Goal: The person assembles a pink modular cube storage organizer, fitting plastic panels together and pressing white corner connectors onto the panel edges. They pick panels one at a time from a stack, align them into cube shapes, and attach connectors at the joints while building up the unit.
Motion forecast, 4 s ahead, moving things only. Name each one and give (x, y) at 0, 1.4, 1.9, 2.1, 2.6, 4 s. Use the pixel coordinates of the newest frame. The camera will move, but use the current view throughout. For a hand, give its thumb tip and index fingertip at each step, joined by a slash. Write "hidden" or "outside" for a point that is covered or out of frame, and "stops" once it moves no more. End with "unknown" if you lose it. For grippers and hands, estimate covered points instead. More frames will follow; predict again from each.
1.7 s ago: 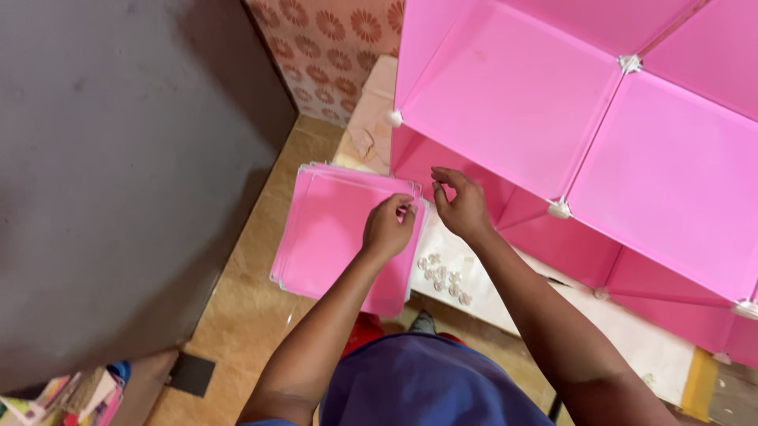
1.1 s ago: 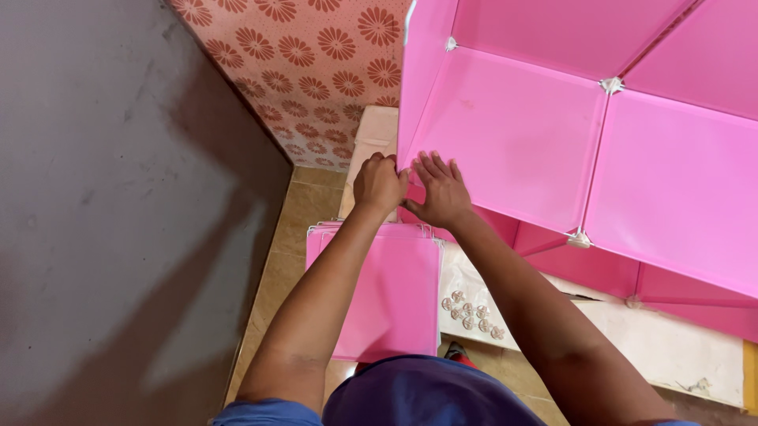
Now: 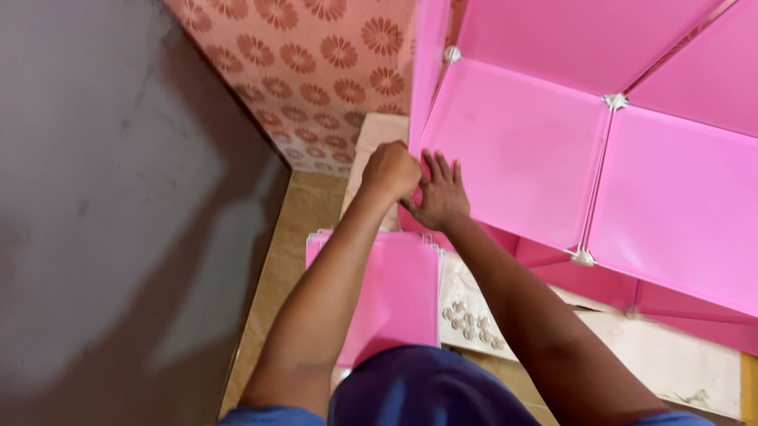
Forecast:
pink square plastic panel: (429, 59) (378, 146) (413, 216) (404, 233) (381, 282) (367, 306)
left hand: (409, 162)/(404, 164) (399, 286)/(399, 276) (402, 303)/(387, 291) (391, 313)/(372, 307) (358, 345)/(337, 337) (372, 323)/(360, 290)
right hand: (400, 199)/(419, 162) (492, 197)/(494, 180) (496, 243)/(497, 230) (486, 266)/(487, 256) (472, 291)/(474, 274) (454, 329)/(459, 308)

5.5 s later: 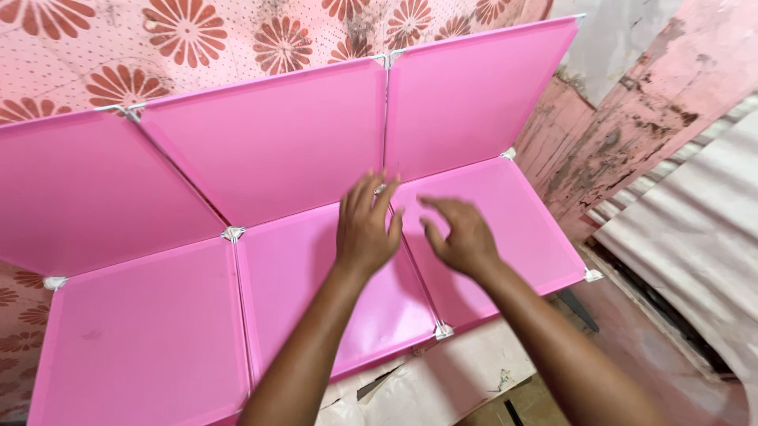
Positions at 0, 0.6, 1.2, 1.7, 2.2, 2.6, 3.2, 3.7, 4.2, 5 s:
pink square plastic panel: (467, 101) (474, 85) (473, 85) (472, 88) (468, 98) (466, 99) (478, 70) (533, 135) (515, 204) (465, 253)
pink square plastic panel: (278, 144) (269, 168) (266, 158) (267, 153) (275, 151) stops
left hand: (400, 209)/(397, 174) (378, 76)/(374, 71) (388, 81)/(371, 77) (387, 85)/(383, 73) (407, 73)/(386, 80) (411, 73)/(384, 80) (408, 48)/(386, 56) (433, 140)/(431, 138) (451, 280)/(442, 258) (406, 370)/(389, 355)
right hand: (421, 221)/(419, 197) (382, 74)/(388, 61) (378, 69)/(387, 68) (383, 78)/(394, 62) (367, 206)/(400, 173) (372, 224)/(383, 197) (374, 226)/(390, 196) (533, 191)/(488, 166) (488, 259)/(485, 247) (455, 361)/(452, 356)

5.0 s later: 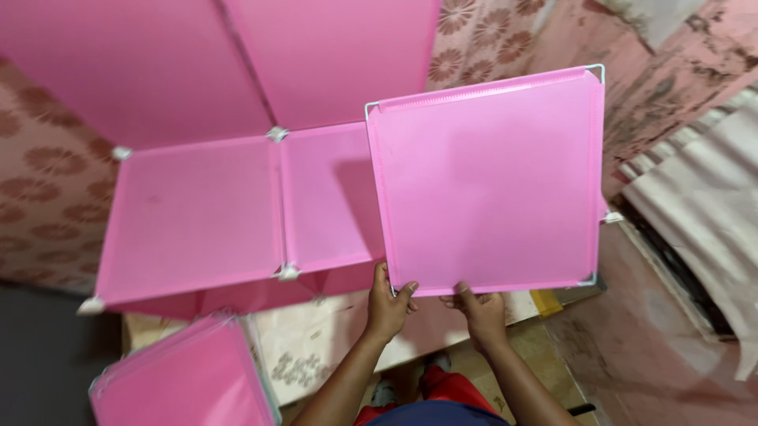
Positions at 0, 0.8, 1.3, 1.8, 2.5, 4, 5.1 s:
pink square plastic panel: (488, 185) (303, 287) (234, 367) (203, 410) (188, 391) (188, 391) hidden
left hand: (415, 282)/(401, 268) (312, 402)/(291, 399) outside outside outside (388, 270)/(389, 241) outside
right hand: (461, 282)/(459, 280) (390, 324)/(412, 289) (327, 379)/(330, 371) (277, 421)/(284, 418) outside/(294, 403) (421, 221)/(420, 208) (410, 123)/(420, 119)

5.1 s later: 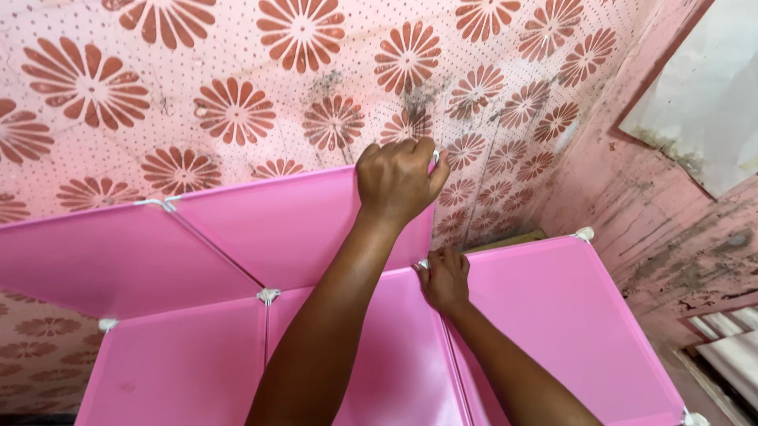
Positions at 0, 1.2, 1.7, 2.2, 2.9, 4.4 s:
pink square plastic panel: (314, 231) (311, 238) (310, 238) (301, 246) (308, 237) (246, 217)
left hand: (446, 150)/(424, 162) (442, 151)/(424, 174) (440, 157)/(425, 178) (443, 172)/(438, 167) (425, 268)/(436, 258) (415, 253)/(404, 244)
right hand: (417, 267)/(429, 259) (424, 259)/(426, 262) (425, 258)/(428, 263) (426, 263)/(428, 263) (435, 287)/(438, 264) (348, 290)/(357, 265)

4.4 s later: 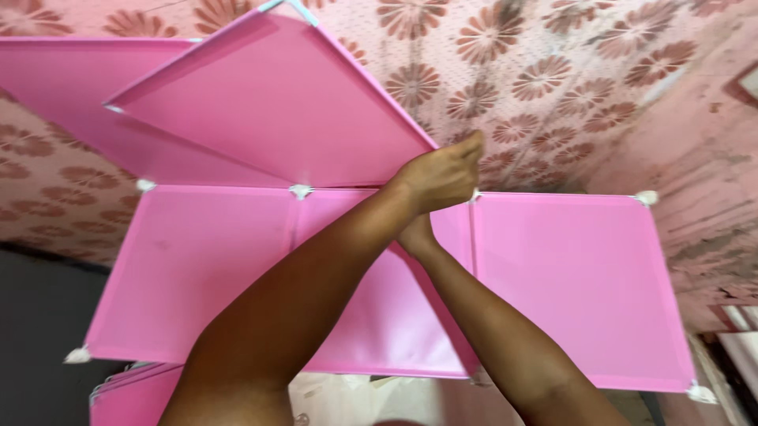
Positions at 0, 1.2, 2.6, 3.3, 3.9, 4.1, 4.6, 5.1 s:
pink square plastic panel: (284, 112) (370, 103) (275, 357) outside outside outside outside outside
left hand: (461, 176)/(451, 165) (295, 175)/(289, 174) outside outside outside outside outside outside
right hand: (381, 202)/(393, 180) (354, 185)/(359, 176) outside outside outside/(248, 421) outside/(256, 406) outside/(252, 425) (271, 400)/(271, 379)

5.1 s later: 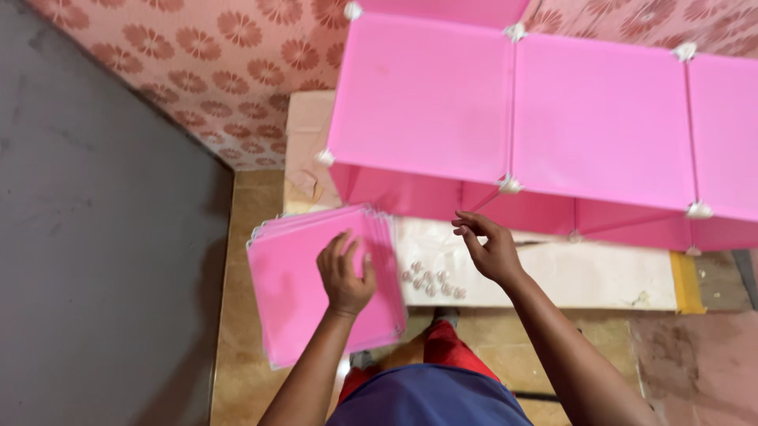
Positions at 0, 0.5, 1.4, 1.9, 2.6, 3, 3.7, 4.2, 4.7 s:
pink square plastic panel: (444, 11) (444, 11) (444, 11) (444, 11) outside outside outside outside outside
left hand: (366, 255)/(357, 239) (484, 203)/(496, 172) (505, 118)/(494, 86) (519, 41)/(517, 27) (503, 51)/(490, 45) (496, 59)/(487, 53) (502, 22)/(489, 26) outside outside
right hand: (462, 230)/(459, 213) (502, 188)/(498, 161) (500, 109)/(511, 71) (493, 74)/(504, 51) (495, 66)/(509, 50) (496, 68)/(508, 54) (498, 58)/(504, 45) (499, 57)/(506, 32) (488, 64)/(501, 32)

